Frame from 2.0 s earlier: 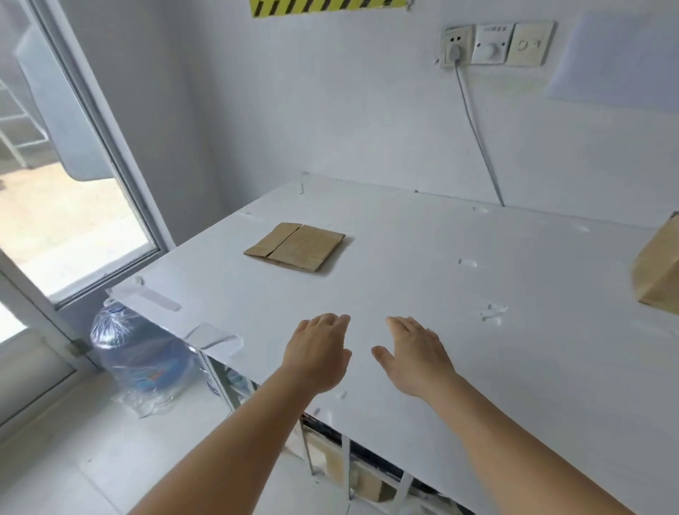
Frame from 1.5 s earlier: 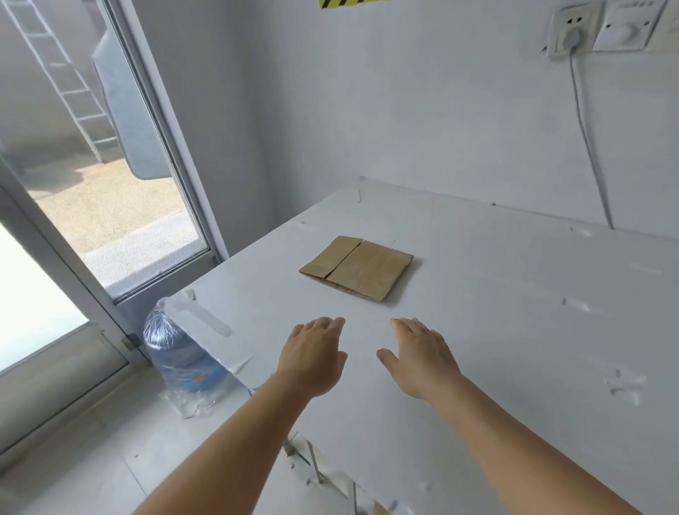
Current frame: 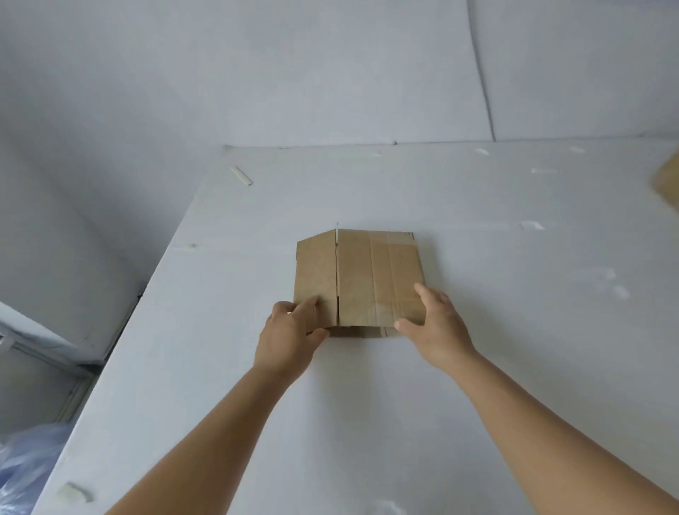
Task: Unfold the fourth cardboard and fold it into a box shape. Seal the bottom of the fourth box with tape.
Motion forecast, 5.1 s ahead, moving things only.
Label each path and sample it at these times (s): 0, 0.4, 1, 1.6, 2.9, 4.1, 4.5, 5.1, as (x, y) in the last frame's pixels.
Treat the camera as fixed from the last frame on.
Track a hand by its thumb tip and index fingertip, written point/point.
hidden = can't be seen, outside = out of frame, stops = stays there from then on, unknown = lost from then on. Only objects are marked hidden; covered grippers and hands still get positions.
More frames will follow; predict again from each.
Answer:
brown cardboard box: (358, 281) (508, 291) outside outside outside outside outside outside
left hand: (323, 325)/(317, 292) (462, 327)/(454, 286) outside outside outside outside outside outside
right hand: (397, 316)/(418, 279) (552, 339)/(579, 301) outside outside outside outside outside outside

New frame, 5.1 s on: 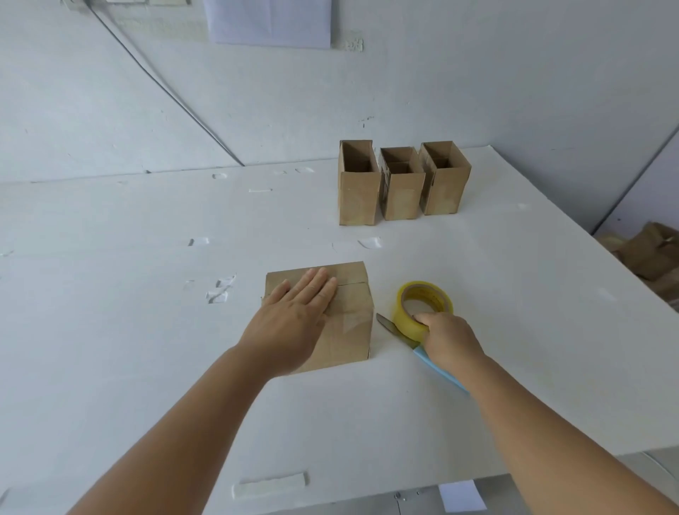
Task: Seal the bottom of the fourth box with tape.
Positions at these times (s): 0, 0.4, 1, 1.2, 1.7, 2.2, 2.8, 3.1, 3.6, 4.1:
brown cardboard box: (324, 316) (324, 316) (324, 315) (324, 315) (324, 315) (324, 315) (324, 315) (324, 315) (324, 315) (321, 334)
yellow tape roll: (422, 309) (428, 272) (429, 262) (446, 262) (501, 283) (511, 299) (496, 258) (454, 224) (340, 181) (276, 185)
knife with blue handle: (419, 351) (407, 306) (401, 297) (414, 294) (457, 305) (434, 365) (445, 371) stops
left hand: (323, 307)/(333, 269) (323, 306)/(332, 271) (376, 273)/(367, 239) (413, 286)/(405, 254) (456, 312)/(455, 329) (433, 367)/(430, 379) (455, 277)/(454, 278) (411, 249)/(404, 274) (320, 202)/(315, 224) (275, 211)/(263, 225)
right hand: (434, 335)/(409, 315) (429, 291)/(421, 282) (426, 277)/(421, 277) (442, 273)/(438, 281) (489, 296)/(486, 303) (498, 315)/(493, 306) (479, 287)/(477, 270) (443, 257)/(443, 241) (333, 232)/(340, 217) (327, 287)/(331, 269)

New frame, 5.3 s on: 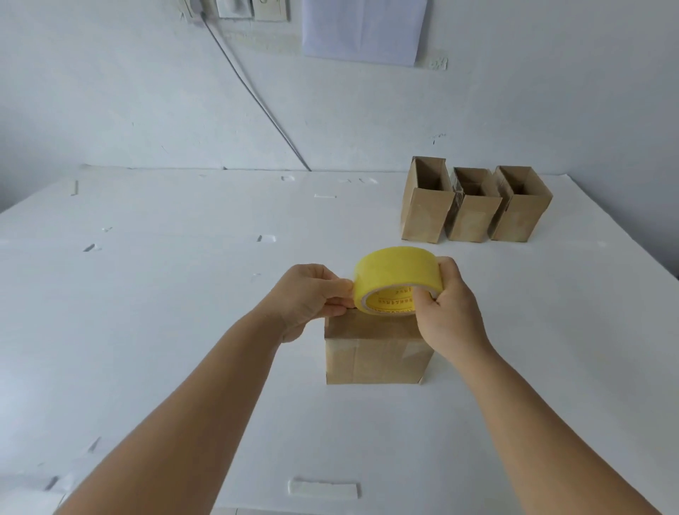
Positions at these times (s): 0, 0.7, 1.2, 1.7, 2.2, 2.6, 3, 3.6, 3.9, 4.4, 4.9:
brown cardboard box: (378, 345) (378, 345) (378, 345) (378, 345) (378, 345) (376, 345) (381, 343) (381, 336) (382, 336) (384, 335) (371, 333)
yellow tape roll: (398, 281) (373, 273) (361, 272) (377, 273) (377, 276) (373, 272) (385, 274) (463, 283) (474, 297) (475, 304) (477, 310)
left hand: (356, 287)/(343, 291) (319, 283)/(315, 295) (313, 295)/(316, 301) (308, 301)/(312, 307) (313, 325)/(306, 319) (380, 340)/(350, 271) (384, 342)/(361, 273) (382, 337)/(364, 279) (381, 338)/(365, 279) (385, 339)/(367, 280) (451, 345)/(439, 271)
right hand: (420, 286)/(421, 271) (388, 284)/(397, 267) (371, 278)/(377, 273) (391, 267)/(396, 250) (390, 270)/(396, 247) (384, 268)/(392, 260) (387, 274)/(394, 241) (455, 246)/(446, 242) (459, 268)/(453, 262) (455, 282)/(450, 273) (459, 283)/(449, 275)

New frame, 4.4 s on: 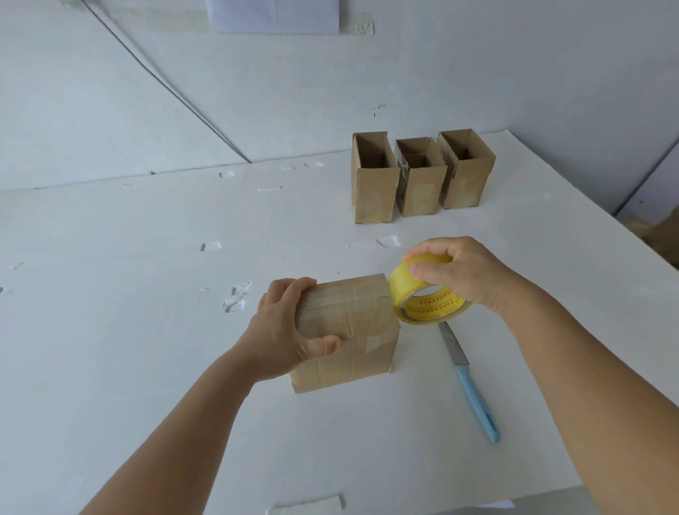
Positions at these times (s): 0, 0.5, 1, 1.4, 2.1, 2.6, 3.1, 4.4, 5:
yellow tape roll: (429, 289) (431, 295) (442, 318) (458, 318) (448, 300) (456, 295) (463, 289) (467, 274) (467, 277)
knife with blue handle: (468, 380) (468, 380) (468, 380) (468, 380) (468, 380) (468, 380) (461, 366) (433, 352) (417, 359)
left hand: (342, 344)/(316, 281) (412, 333)/(389, 257) (409, 335)/(395, 259) (409, 339)/(398, 264) (427, 308)/(439, 302) (430, 297)/(440, 294) (432, 296)/(440, 287) (435, 287)/(441, 275) (441, 289)/(442, 275)
right hand: (406, 269)/(399, 260) (409, 270)/(399, 262) (412, 306)/(406, 298) (434, 300)/(433, 301) (436, 279)/(438, 277) (439, 313)/(505, 274) (468, 365)/(467, 374) (442, 361)/(439, 366) (406, 294)/(395, 308)

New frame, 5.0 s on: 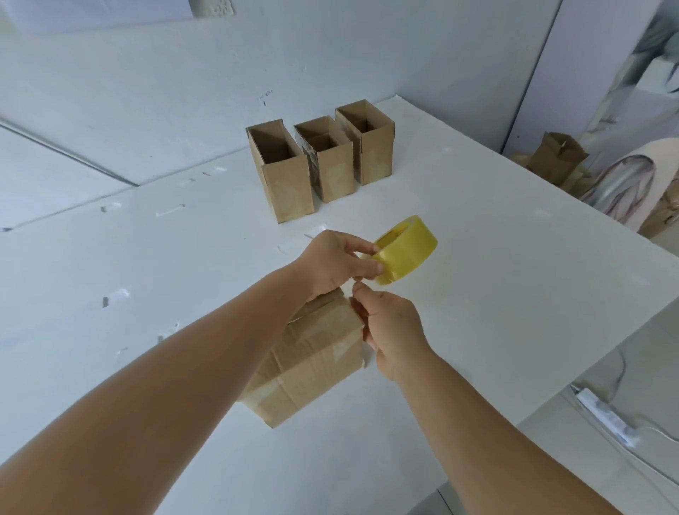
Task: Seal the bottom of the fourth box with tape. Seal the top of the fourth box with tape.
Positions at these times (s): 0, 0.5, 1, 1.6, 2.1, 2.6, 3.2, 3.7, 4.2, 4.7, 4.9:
brown cardboard box: (308, 357) (303, 348) (304, 348) (288, 366) (274, 379) stops
yellow tape roll: (404, 250) (347, 183) (309, 229) (260, 229) (239, 238) (267, 256) (317, 273) (349, 299) (344, 305) (342, 321) (340, 323)
left hand: (383, 269)/(380, 255) (342, 215)/(339, 209) (299, 265)/(297, 251) (258, 261)/(264, 252) (216, 272)/(231, 259) (234, 286)/(226, 291) (218, 293)/(213, 303) (217, 299)/(213, 302) (218, 305)/(217, 311) (235, 308)/(237, 320) (236, 327)/(227, 336)
right hand: (351, 285)/(344, 304) (349, 294)/(352, 314) (342, 304)/(354, 325) (313, 292)/(288, 279) (251, 243)/(257, 203) (250, 242)/(269, 207) (311, 221)/(308, 236) (326, 261)/(336, 270) (323, 270)/(331, 279) (320, 287)/(330, 296) (317, 289)/(327, 296)

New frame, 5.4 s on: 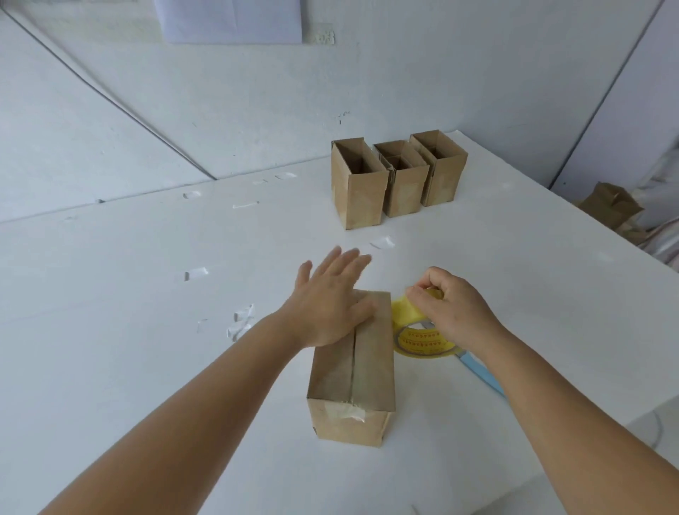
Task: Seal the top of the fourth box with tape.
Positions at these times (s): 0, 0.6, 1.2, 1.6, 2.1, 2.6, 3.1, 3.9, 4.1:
brown cardboard box: (353, 368) (373, 368) (369, 351) (373, 363) stops
yellow tape roll: (424, 323) (385, 293) (401, 292) (412, 286) (414, 276) (416, 269) (419, 266) (420, 258) (420, 259)
knife with blue handle: (475, 366) (475, 366) (475, 366) (475, 366) (457, 337) (466, 341) (429, 309) hidden hidden
left hand: (377, 295)/(367, 252) (374, 300)/(345, 270) (382, 270)/(365, 258) (399, 291)/(406, 288) (392, 288)/(398, 284) (393, 285)/(399, 275) (397, 282)/(400, 272) stops
right hand: (407, 286)/(415, 297) (379, 255)/(374, 275) (379, 268)/(379, 272) (395, 254)/(400, 255) (441, 333)/(451, 315) (460, 329)/(464, 340) (431, 302)/(439, 310) (387, 298)/(386, 326) (372, 293)/(371, 313)

